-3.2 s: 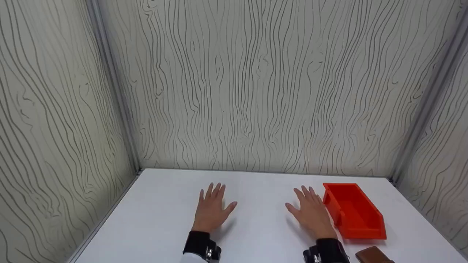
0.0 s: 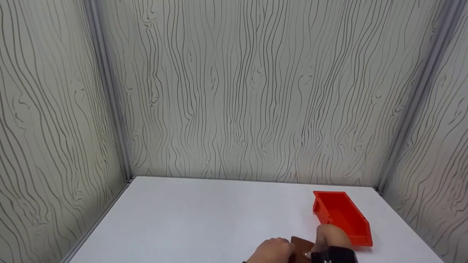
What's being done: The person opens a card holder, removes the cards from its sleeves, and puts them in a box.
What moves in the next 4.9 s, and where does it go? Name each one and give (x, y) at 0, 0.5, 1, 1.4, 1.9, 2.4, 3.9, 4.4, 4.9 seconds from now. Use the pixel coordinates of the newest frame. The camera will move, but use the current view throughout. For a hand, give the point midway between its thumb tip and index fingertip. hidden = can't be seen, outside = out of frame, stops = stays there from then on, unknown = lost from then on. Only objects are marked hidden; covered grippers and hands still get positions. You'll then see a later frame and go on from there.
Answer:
brown leather card holder: (301, 250) (284, 246) (262, 244) (255, 243) stops
left hand: outside (285, 258) (258, 243) (251, 245) stops
right hand: (319, 256) (296, 250) (276, 247) (268, 247) (267, 247) (260, 246) unknown

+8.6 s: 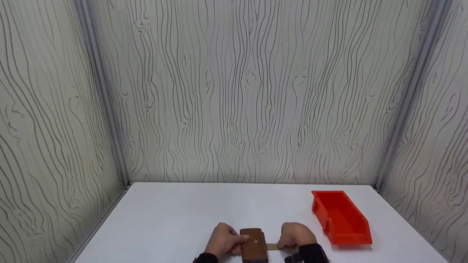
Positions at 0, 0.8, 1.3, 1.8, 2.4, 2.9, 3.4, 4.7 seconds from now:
brown leather card holder: (254, 245) (254, 245) (255, 246) (259, 243) (261, 243) (259, 244) (254, 246) (244, 247)
left hand: (250, 245) (250, 246) (253, 239) (267, 246) (271, 248) (265, 244) (254, 241) (227, 244)

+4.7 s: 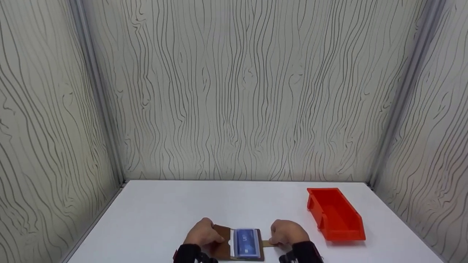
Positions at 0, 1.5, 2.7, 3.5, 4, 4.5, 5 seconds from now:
left hand: (223, 241) (234, 243) stops
right hand: (276, 247) (277, 248) (271, 244) (257, 248) stops

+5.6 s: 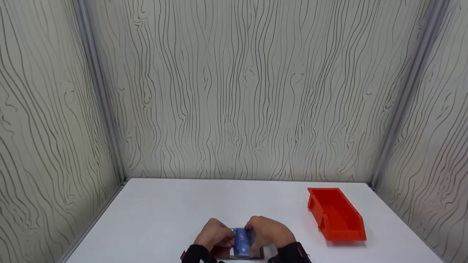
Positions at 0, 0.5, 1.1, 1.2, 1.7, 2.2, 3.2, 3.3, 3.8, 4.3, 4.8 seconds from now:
blue card: (243, 242) (240, 242) (240, 242) (240, 242) (239, 241) (236, 241) (229, 239) (228, 239) (223, 232) (223, 221) (227, 212)
left hand: (238, 241) (236, 240) (239, 240) (239, 240) (237, 239) (238, 239) (231, 237) (230, 237) (224, 232) (227, 219) (231, 211)

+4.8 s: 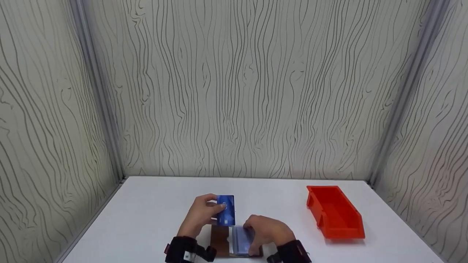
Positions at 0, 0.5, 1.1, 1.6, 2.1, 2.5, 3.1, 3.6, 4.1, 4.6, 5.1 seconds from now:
blue card: (226, 210) (234, 208) (243, 207) (270, 196) (344, 193) (336, 201) (333, 216) (331, 220) (333, 220) (333, 220) hidden
left hand: (230, 209) (240, 207) (248, 209) (240, 227) (240, 235) stops
right hand: (253, 246) (249, 221) (254, 210) (279, 198) (350, 197) (344, 208) (338, 220) (335, 222) (335, 215) (337, 209) (297, 210)

